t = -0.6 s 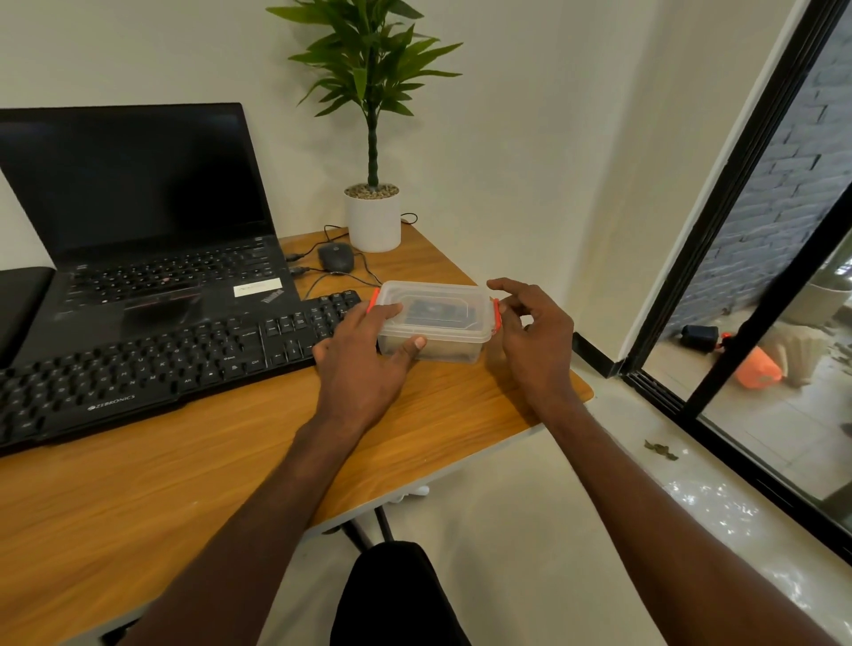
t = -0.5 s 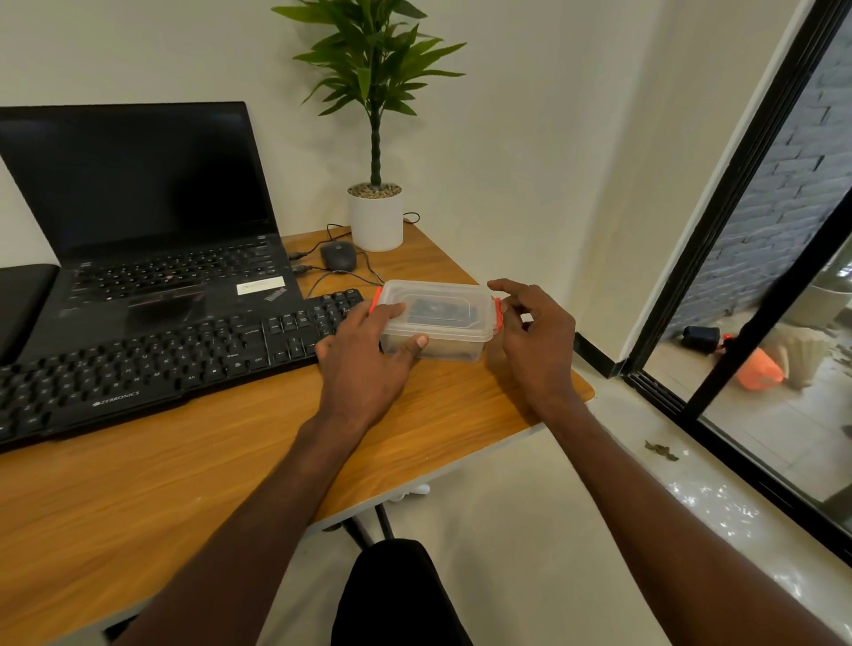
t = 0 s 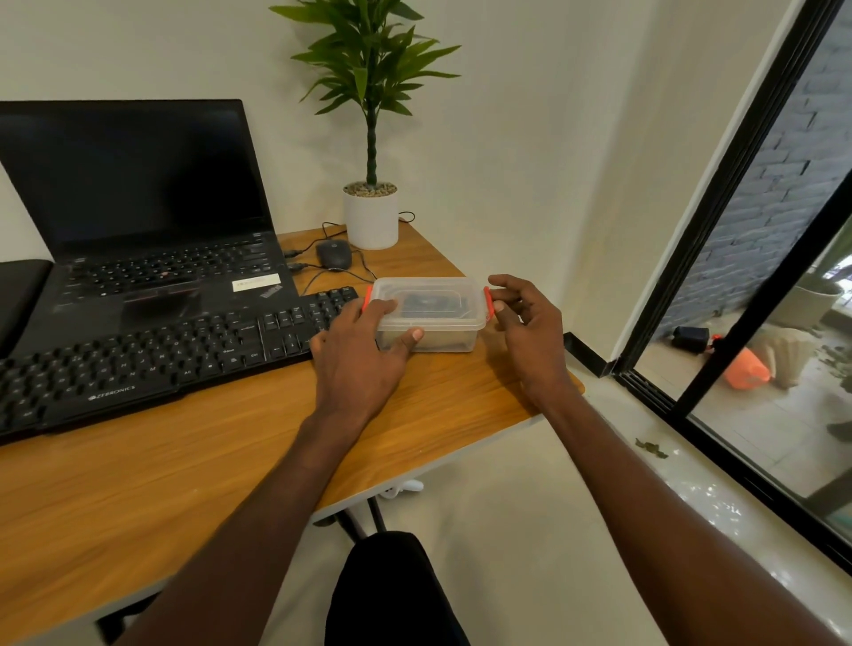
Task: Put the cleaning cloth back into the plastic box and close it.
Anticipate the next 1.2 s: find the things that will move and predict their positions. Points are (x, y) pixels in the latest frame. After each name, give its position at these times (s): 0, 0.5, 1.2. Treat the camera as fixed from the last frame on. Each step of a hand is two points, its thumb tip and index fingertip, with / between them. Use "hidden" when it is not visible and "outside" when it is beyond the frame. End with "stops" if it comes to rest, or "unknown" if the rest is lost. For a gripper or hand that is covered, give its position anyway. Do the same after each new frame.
clear plastic box with red latches: (427, 313) (430, 313) (394, 262)
left hand: (415, 328)/(391, 299) (410, 326)/(383, 298) (395, 279)/(367, 263)
right hand: (499, 304)/(493, 280) (494, 296)/(490, 283) (435, 262)/(440, 243)

